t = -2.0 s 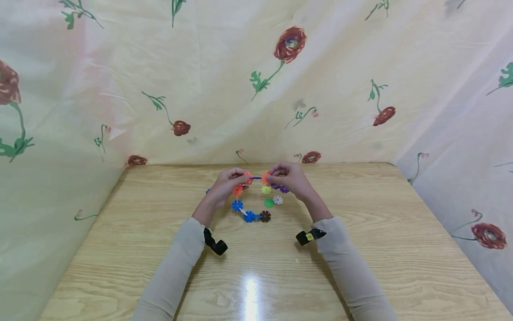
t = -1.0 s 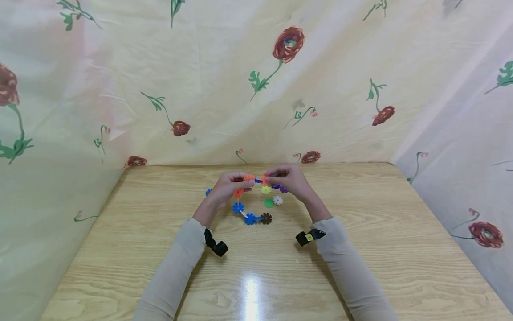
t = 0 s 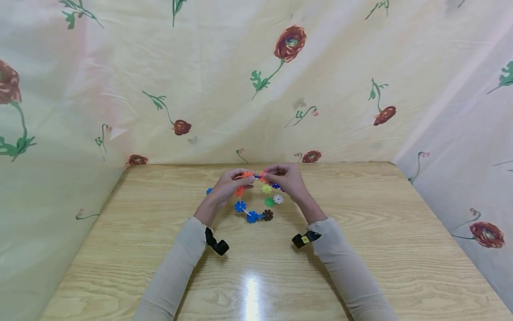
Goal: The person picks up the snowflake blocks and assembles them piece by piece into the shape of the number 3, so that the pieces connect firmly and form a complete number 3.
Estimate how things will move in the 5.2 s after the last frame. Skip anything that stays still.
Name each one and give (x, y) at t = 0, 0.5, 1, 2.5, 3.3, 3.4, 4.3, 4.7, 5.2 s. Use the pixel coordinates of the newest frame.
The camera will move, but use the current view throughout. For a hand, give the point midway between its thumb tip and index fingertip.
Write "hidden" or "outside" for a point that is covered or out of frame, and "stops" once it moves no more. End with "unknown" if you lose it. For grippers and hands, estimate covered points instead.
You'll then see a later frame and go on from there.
chain of connected snowflake blocks: (240, 192) (238, 193) (236, 193) (233, 196) (235, 198) (235, 198) (234, 198) (230, 199) (229, 201)
orange snowflake block: (264, 177) (262, 176) (260, 177) (256, 176) (253, 174) (253, 174) (255, 176) (251, 178) (251, 179)
white snowflake block: (278, 199) (278, 199) (278, 199) (278, 196) (267, 175) (267, 175) (264, 174) (260, 176) (259, 178)
right hand: (272, 173) (270, 175) (278, 186) (284, 195) (274, 175) (274, 174) (272, 173) (268, 176) (267, 178)

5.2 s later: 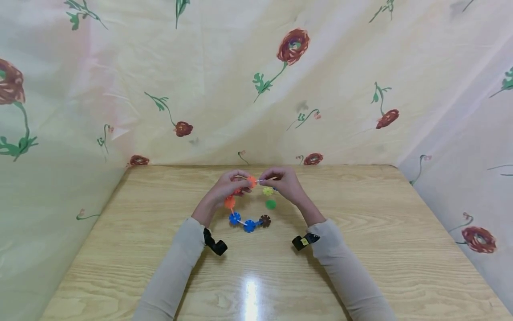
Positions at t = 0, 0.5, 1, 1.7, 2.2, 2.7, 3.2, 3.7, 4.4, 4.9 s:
light green snowflake block: (271, 204) (271, 204) (271, 204) (271, 204) (271, 204) (271, 204) (270, 204) (268, 175) stops
right hand: (268, 181) (268, 182) (267, 183) (266, 183) (270, 182) (277, 202) (279, 203) (277, 173) (276, 175) (273, 175)

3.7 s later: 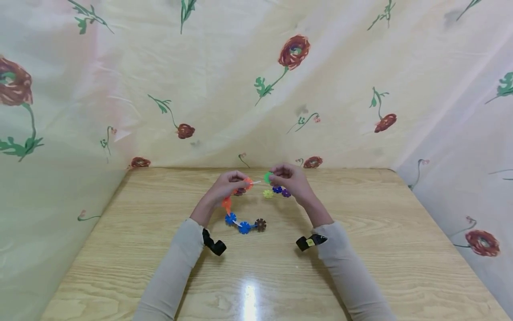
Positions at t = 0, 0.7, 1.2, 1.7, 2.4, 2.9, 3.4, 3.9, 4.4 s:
right hand: (278, 175) (276, 178) (274, 177) (271, 179) (272, 179) (274, 176) (272, 176) (274, 174) (290, 184)

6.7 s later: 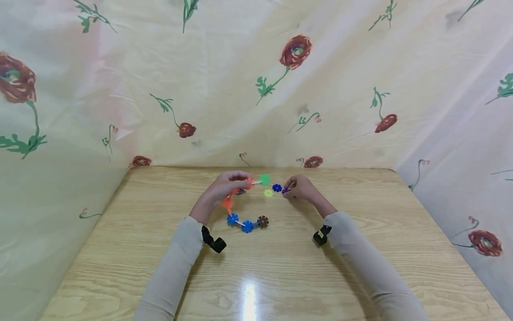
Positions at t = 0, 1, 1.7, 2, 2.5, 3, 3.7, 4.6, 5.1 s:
orange snowflake block: (250, 183) (252, 182) (252, 182) (253, 182) (253, 181) (253, 183) (255, 189) (260, 191) (261, 189)
white snowflake block: (257, 182) (259, 182) (260, 183) (261, 184) (261, 183) (261, 185) (262, 193) (267, 194) (269, 192)
light green snowflake block: (265, 180) (267, 181) (268, 183) (269, 183) (268, 184) (269, 185) (270, 195) (275, 196) (276, 195)
purple snowflake block: hidden (286, 190) (287, 190) (287, 189) (286, 188) (286, 190) (271, 182) (262, 185) (264, 184)
left hand: (260, 181) (258, 184) (259, 183) (260, 184) (260, 183) (259, 185) (261, 192) (267, 189) (265, 187)

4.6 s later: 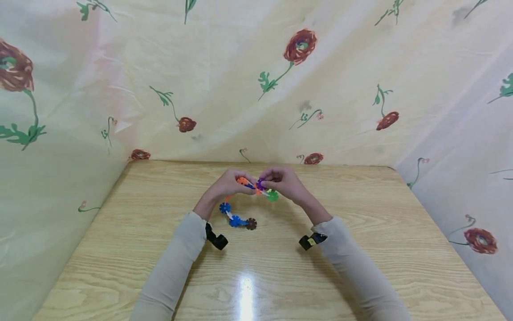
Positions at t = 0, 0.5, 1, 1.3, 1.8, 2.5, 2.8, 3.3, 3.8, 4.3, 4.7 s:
chain of connected snowflake blocks: (228, 198) (227, 197) (229, 196) (233, 193) (235, 173) (243, 173) (245, 172) (246, 169) (249, 164) stops
light green snowflake block: (273, 196) (274, 195) (274, 194) (276, 194) (271, 196) (266, 209) (264, 211) (262, 209) (259, 208) (262, 206) (259, 202)
left hand: (265, 189) (264, 187) (261, 173) (263, 182) (267, 185) (267, 191) (268, 192) (267, 190) (269, 188) (270, 186) (270, 182)

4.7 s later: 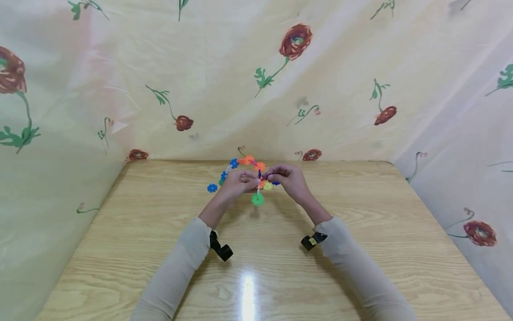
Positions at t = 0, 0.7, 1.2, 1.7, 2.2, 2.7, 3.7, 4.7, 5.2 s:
chain of connected snowflake blocks: (249, 160) (240, 156) stops
light green snowflake block: (257, 200) (253, 199) (254, 199) (252, 198) (250, 196) (249, 196) stops
yellow snowflake block: (269, 186) (269, 186) (269, 186) (268, 187) (272, 173) (269, 172) (266, 172) stops
right hand: (276, 174) (277, 180) (274, 186) (277, 188) (279, 171) (278, 172) (276, 172) stops

